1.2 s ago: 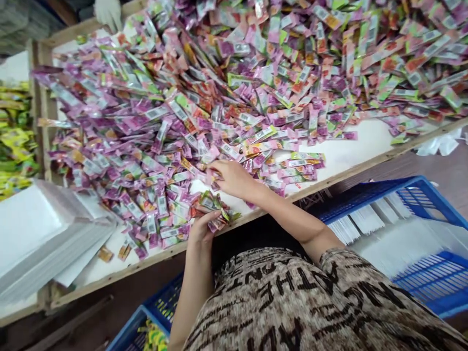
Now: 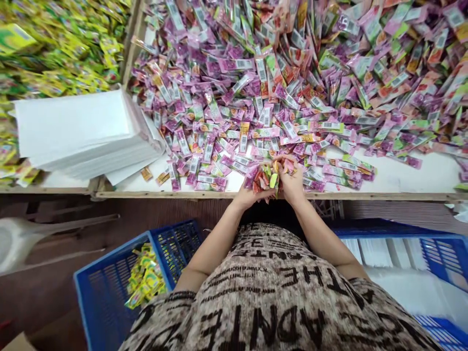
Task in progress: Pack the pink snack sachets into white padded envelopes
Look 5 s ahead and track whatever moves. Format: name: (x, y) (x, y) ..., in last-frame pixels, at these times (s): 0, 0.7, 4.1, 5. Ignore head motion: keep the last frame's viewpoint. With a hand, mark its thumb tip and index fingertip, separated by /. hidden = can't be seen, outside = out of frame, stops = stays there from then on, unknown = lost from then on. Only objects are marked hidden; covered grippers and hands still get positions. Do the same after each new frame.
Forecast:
bunch of pink and green snack sachets: (266, 177) (259, 176) (346, 153) (274, 163)
white padded envelope: (75, 121) (75, 121) (240, 161) (234, 164)
right hand: (277, 163)/(274, 161) (262, 164)/(257, 154) (328, 158)/(323, 157) (273, 173)/(277, 153)

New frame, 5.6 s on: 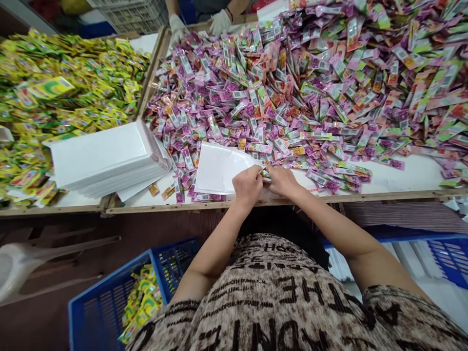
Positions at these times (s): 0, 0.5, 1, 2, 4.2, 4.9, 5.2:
bunch of pink and green snack sachets: (265, 175) (264, 177) (263, 179) (272, 211) hidden hidden hidden
white padded envelope: (227, 171) (239, 146) (246, 108) (265, 164) (255, 180) (258, 186) (259, 188)
left hand: (256, 173)/(261, 170) (254, 173)/(258, 174) (258, 171)/(261, 169) (272, 196)/(275, 194) (270, 216)/(269, 214) (285, 223)/(284, 228) (266, 238)/(271, 235)
right hand: (266, 183)/(267, 173) (265, 175)/(267, 169) (257, 166)/(260, 166) (265, 190)/(269, 183) (267, 205)/(268, 202) unknown

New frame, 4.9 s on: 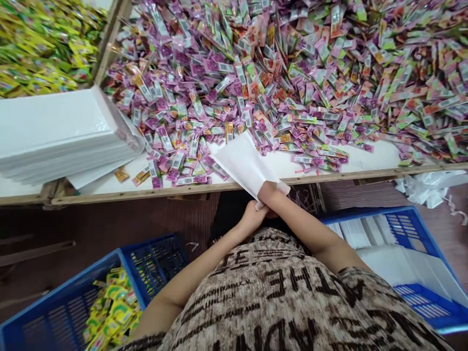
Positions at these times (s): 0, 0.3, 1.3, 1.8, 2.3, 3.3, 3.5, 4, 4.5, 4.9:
white padded envelope: (247, 168) (248, 171) (251, 166) (251, 160) (256, 164) (260, 165) (262, 163) (262, 166) (258, 171) (253, 161)
left hand: (275, 203)/(274, 208) (258, 214)/(262, 213) (270, 203)/(271, 183) (260, 173)/(264, 172) (270, 181)/(272, 181) (264, 199)/(263, 184) (266, 196)/(263, 183) (254, 196)/(266, 188) (250, 203)/(261, 195) (244, 183)/(241, 185)

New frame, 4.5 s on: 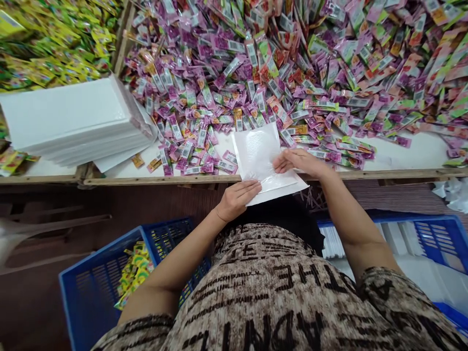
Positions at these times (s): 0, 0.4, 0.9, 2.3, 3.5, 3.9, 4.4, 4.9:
white padded envelope: (263, 163) (259, 152) (257, 151) hidden hidden hidden hidden hidden
bunch of pink and purple snack sachets: hidden hidden hidden hidden (264, 151) (272, 137) (277, 142) (278, 150)
small bunch of purple sachets: hidden hidden hidden hidden (315, 152) (319, 145) (319, 138) hidden
left hand: (253, 196)/(265, 189) (248, 175)/(245, 177) (242, 166)/(233, 180) unknown
right hand: (284, 152)/(276, 167) (284, 175)/(286, 169) (282, 158)/(292, 169) outside (313, 157)/(317, 153) (317, 152)/(319, 150) (307, 141)/(310, 133) (280, 164)/(279, 140)

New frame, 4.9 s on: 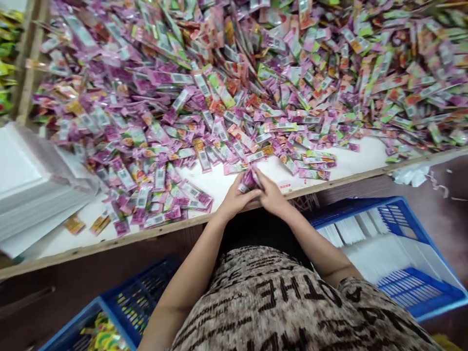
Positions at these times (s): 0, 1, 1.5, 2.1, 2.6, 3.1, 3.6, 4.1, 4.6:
bunch of pink and purple snack sachets: (250, 180) (222, 183) (220, 182) (219, 182) (219, 182) (218, 182) stops
small bunch of pink and orange sachets: hidden (306, 139) (324, 143) (301, 150) (263, 141) (267, 132) (266, 145) (251, 159) (235, 172)
left hand: (261, 190)/(254, 175) (239, 182)/(231, 182) (238, 182)/(231, 181) (237, 182)/(230, 180) (236, 181)/(230, 182) (235, 181)/(229, 182) (231, 181)/(227, 181) (231, 181)/(228, 180) (230, 183)/(226, 174)
right hand: (256, 193)/(249, 168) (307, 143)/(306, 137) (318, 147)/(316, 142) (295, 150)/(301, 151) (262, 146)/(259, 141) (254, 130)/(260, 130) (255, 132)/(256, 142) (250, 140)/(251, 143) (231, 180)/(230, 161)

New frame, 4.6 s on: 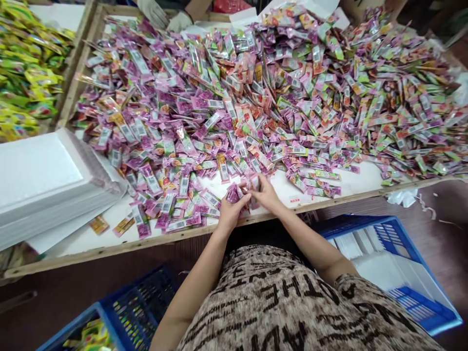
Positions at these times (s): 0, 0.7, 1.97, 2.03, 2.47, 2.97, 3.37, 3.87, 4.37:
bunch of pink and purple snack sachets: (236, 195) (247, 201) (215, 213) (203, 216) (198, 202) (3, 264) (44, 275) (187, 202) (209, 203)
small bunch of orange sachets: hidden hidden hidden hidden (228, 160) (203, 157) (124, 206) (212, 173) hidden
orange snack sachet: (124, 225) (124, 225) (124, 225) (124, 225) (124, 225) (99, 241) (113, 259) (216, 208) hidden
left hand: (251, 195)/(246, 187) (260, 207)/(257, 199) (230, 216)/(227, 212) (220, 220)/(217, 215) (204, 199)/(200, 194) (60, 234)/(48, 242) (84, 247)/(65, 254) (202, 201)/(201, 187) (225, 215)/(218, 203)
right hand: (249, 192)/(248, 175) (262, 211)/(254, 213) (255, 137)/(250, 133) (243, 143)/(239, 141) (224, 166)/(231, 164) (191, 169)/(195, 164) (130, 205)/(130, 208) (204, 177)/(205, 176) (209, 213)/(207, 189)

